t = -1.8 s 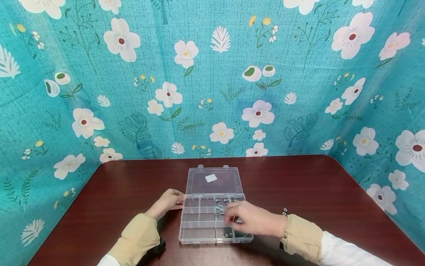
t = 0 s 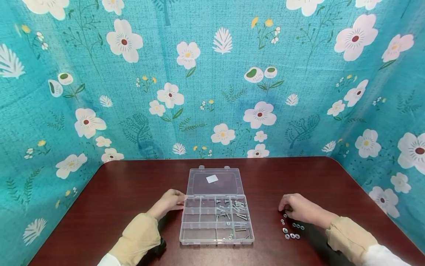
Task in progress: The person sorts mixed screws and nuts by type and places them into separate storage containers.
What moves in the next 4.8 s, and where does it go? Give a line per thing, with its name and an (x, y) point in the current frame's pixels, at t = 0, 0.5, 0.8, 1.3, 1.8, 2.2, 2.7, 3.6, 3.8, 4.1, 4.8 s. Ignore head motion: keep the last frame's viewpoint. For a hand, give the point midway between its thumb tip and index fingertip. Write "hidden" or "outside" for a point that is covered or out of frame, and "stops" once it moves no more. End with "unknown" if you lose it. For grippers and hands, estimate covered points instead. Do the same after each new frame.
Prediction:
silver hex nut: hidden (284, 212) (277, 206) (249, 213) (231, 227) (221, 230) stops
silver hex nut: (285, 216) (285, 216) (285, 216) (285, 216) (285, 216) (285, 216) (285, 216) (285, 216) (285, 216) (283, 214) (273, 208)
right hand: (286, 212) (288, 214) (281, 209) (254, 217) (235, 229) (237, 227) (260, 217) (283, 210) (285, 214) (287, 218) (277, 211)

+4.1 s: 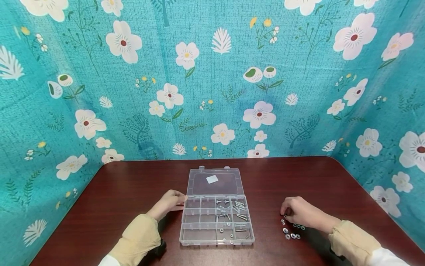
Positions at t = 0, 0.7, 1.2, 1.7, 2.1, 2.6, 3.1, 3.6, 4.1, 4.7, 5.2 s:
silver hex nut: (284, 214) (273, 208) (252, 214) (230, 224) (228, 229) stops
small silver hex nut: (282, 220) (282, 220) (282, 220) (282, 220) (282, 220) (282, 220) (282, 220) (282, 220) (281, 221) (277, 217) (251, 215)
right hand: (287, 218) (277, 211) (257, 218) (235, 227) (238, 229) (261, 223) (279, 218) (283, 223) (286, 223) (282, 219) (257, 218)

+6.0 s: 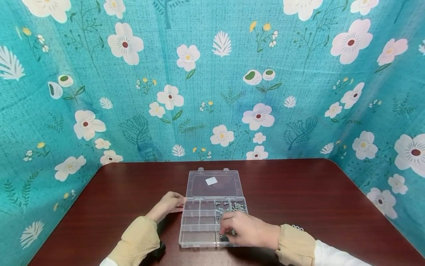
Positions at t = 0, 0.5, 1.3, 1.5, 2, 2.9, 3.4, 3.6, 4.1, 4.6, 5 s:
small silver hex nut: hidden hidden (284, 224) (283, 225) (281, 227) (242, 224) (231, 226) hidden hidden hidden hidden
right hand: (229, 235) (258, 218) (284, 218) (286, 223) (286, 227) (247, 225) (235, 226) (244, 225) (267, 220) (286, 219) (291, 226)

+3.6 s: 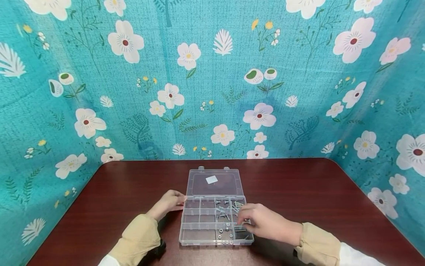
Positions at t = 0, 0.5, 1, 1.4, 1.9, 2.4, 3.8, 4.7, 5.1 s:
silver hex nut: hidden hidden hidden hidden (290, 224) (272, 222) (231, 237) stops
right hand: (244, 226) (268, 221) (287, 220) (292, 227) (295, 225) (276, 223) (254, 230) (298, 227) (300, 228)

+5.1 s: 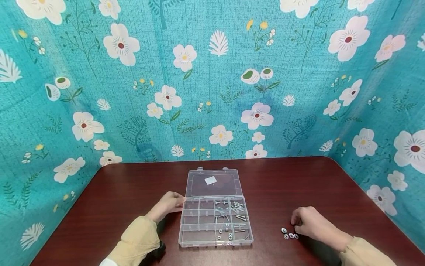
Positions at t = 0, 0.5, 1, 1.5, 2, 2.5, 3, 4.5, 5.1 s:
silver hex nut: (294, 225) (261, 216) (229, 228) (223, 232) stops
silver hex nut: hidden hidden (303, 230) (301, 230) (300, 230) (299, 230) (265, 229) (227, 234) (227, 234)
large silver nut: (284, 231) (284, 231) (284, 231) (284, 231) (284, 231) (284, 231) hidden hidden (269, 228)
right hand: (299, 227) (265, 218) (233, 230) (265, 227) (293, 225) (304, 231) (270, 230) (280, 229) (272, 229)

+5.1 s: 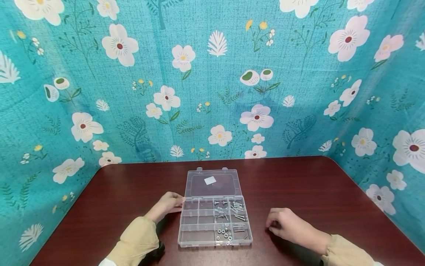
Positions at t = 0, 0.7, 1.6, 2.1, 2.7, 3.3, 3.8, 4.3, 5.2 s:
large silver nut: (268, 228) (225, 228) (222, 241) stops
large silver nut: hidden hidden hidden (285, 236) (254, 230) (229, 230) hidden hidden hidden
right hand: (271, 229) (229, 229) (276, 235) (286, 239) (257, 231) (234, 233) (261, 235) (284, 231) (284, 235)

